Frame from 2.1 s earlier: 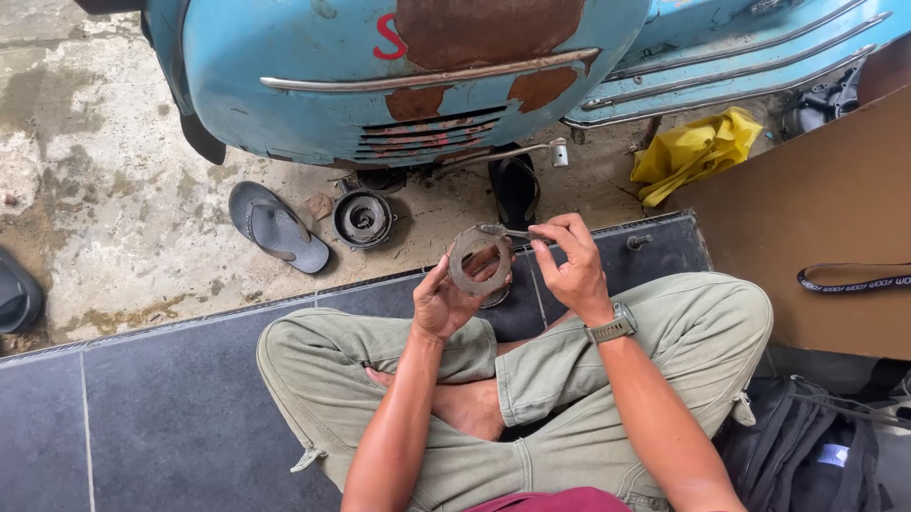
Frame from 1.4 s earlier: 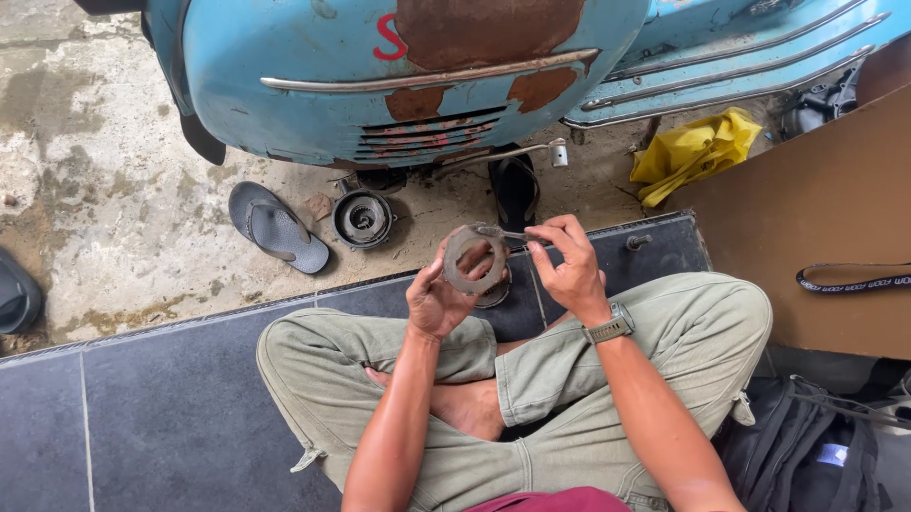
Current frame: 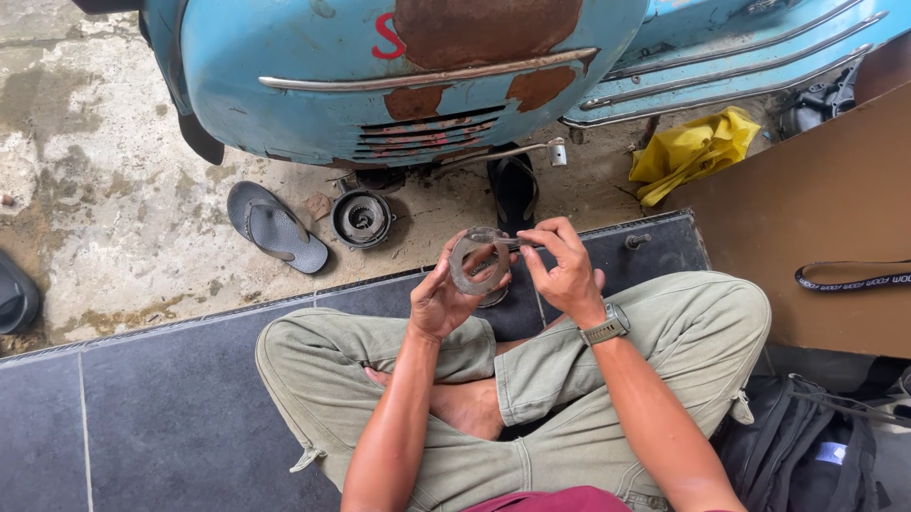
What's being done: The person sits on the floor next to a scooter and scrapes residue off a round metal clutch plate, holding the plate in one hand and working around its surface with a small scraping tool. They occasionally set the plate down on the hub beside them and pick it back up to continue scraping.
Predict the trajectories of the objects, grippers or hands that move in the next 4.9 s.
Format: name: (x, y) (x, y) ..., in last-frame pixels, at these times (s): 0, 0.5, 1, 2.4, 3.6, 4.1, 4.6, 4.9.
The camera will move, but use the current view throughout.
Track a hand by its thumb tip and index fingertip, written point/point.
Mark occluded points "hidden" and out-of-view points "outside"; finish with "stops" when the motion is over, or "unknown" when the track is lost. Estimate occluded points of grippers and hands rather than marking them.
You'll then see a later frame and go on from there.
round metal clutch plate: (480, 262) (475, 262) (473, 260) (465, 257) (446, 247) stops
small brush-like scraping tool: (520, 243) (519, 239) (518, 240) (517, 239) (516, 242) (511, 244) (506, 257) (508, 254)
left hand: (440, 262)/(463, 230) (437, 266)/(459, 232) (431, 264)/(453, 227) (424, 262)/(445, 224) (404, 257)/(422, 220) (397, 250)/(414, 220) (392, 249)/(423, 218) (397, 249)/(427, 218)
right hand: (523, 247)/(518, 236) (526, 244)/(520, 233) (524, 246)/(519, 233) (524, 245)/(519, 233) (522, 248)/(517, 238) (522, 250)/(517, 241) (514, 259)/(506, 253) (517, 257)/(510, 250)

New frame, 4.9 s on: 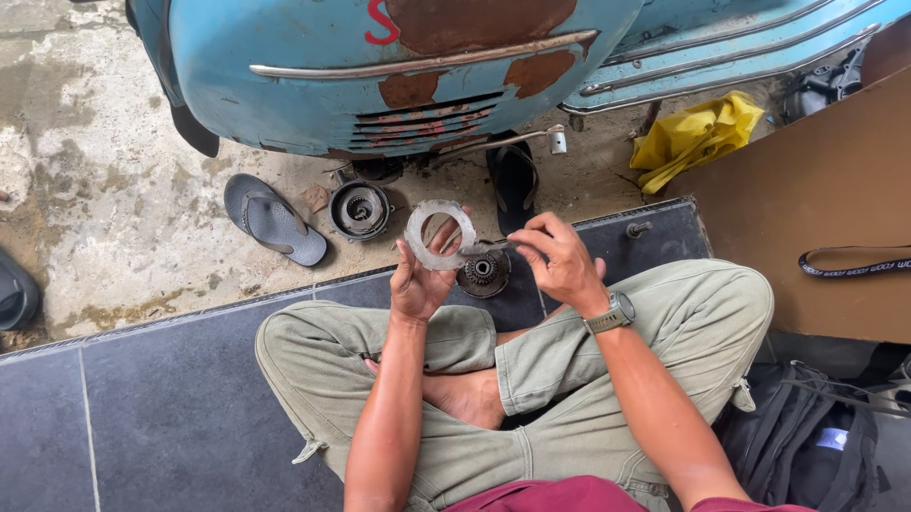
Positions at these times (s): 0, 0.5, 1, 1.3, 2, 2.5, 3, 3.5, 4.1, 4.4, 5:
round metal clutch plate: (440, 235) (442, 238) (439, 235) (439, 236) (440, 237) (441, 237) (435, 234) (421, 234) (432, 236) (444, 241) (424, 238)
left hand: (396, 240)/(426, 208) (396, 242)/(430, 210) (395, 243)/(428, 209) (394, 243)/(431, 210) (395, 246)/(431, 211) (396, 245)/(433, 212) (394, 245)/(422, 207) (387, 247)/(406, 205) (404, 255)/(408, 196) (422, 261)/(420, 198) (397, 262)/(400, 199)
right hand: (517, 247)/(511, 240) (508, 252)/(503, 248) (517, 241)/(511, 238) (518, 241)/(513, 238) (516, 242)/(511, 239) (508, 248)/(504, 246) (503, 255)/(498, 249) (506, 255)/(502, 249) (505, 260)/(498, 252) stops

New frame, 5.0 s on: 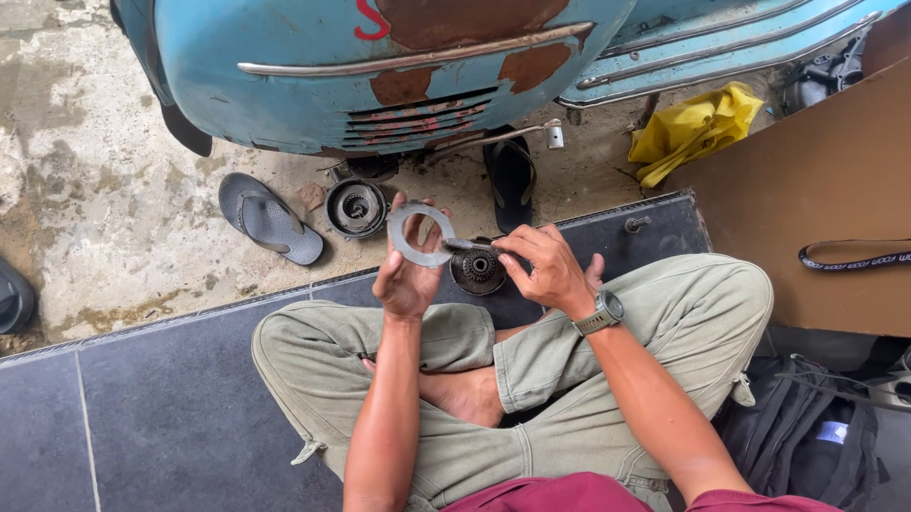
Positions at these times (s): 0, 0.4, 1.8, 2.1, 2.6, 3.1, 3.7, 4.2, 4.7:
small brush-like scraping tool: (495, 249) (497, 249) (517, 227) (517, 224) (497, 241) (499, 240) (498, 246) (502, 239) (509, 237)
left hand: (395, 259)/(398, 195) (400, 257)/(401, 193) (411, 253)/(400, 190) (374, 231)/(403, 189) (388, 230)/(410, 193) (383, 233)/(424, 197) stops
right hand: (502, 256)/(493, 247) (504, 257)/(496, 248) (517, 237)/(510, 221) (522, 232)/(513, 219) (500, 252)/(491, 241) (505, 248)/(499, 236) (500, 252)/(494, 242) (507, 243)/(502, 234) (513, 241)/(510, 231)

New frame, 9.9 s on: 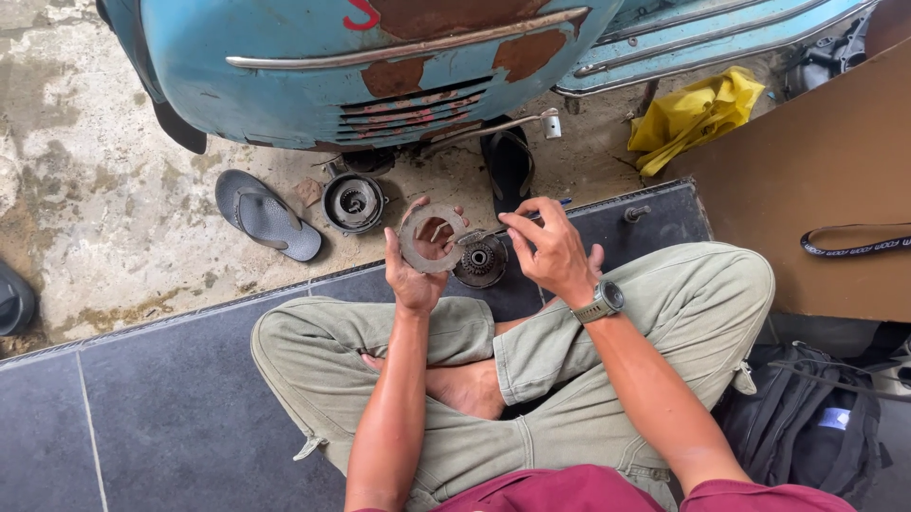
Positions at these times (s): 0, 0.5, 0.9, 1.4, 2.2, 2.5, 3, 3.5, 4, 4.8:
small brush-like scraping tool: (511, 225) (511, 224) (499, 234) (510, 226) (508, 227) (513, 224) (498, 236) (496, 237) (497, 233) (507, 225)

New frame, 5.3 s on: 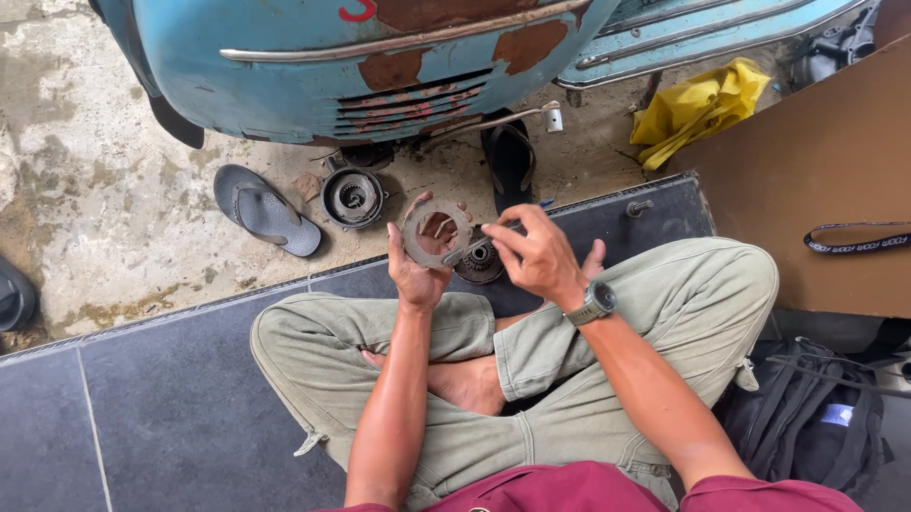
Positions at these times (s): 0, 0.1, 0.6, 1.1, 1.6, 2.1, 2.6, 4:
round metal clutch plate: (437, 233) (437, 232) (438, 234) (440, 235) (440, 236) (438, 238) (444, 235) (458, 244)
small brush-like scraping tool: (492, 236) (503, 227) (489, 241) (494, 236) (490, 243) (486, 249) (486, 240) (480, 251)
left hand: (384, 227)/(425, 193) (382, 227)/(424, 191) (386, 228)/(426, 193) (386, 227)/(427, 193) (389, 229)/(430, 194) (388, 230)/(425, 196) (396, 226)/(428, 194) (407, 229)/(453, 205)
right hand: (495, 239)/(487, 231) (502, 231)/(492, 222) (491, 246)/(481, 238) (498, 239)/(490, 226) (487, 247)/(486, 239) (482, 254)/(481, 246) (491, 242)/(487, 235) (484, 252)/(480, 247)

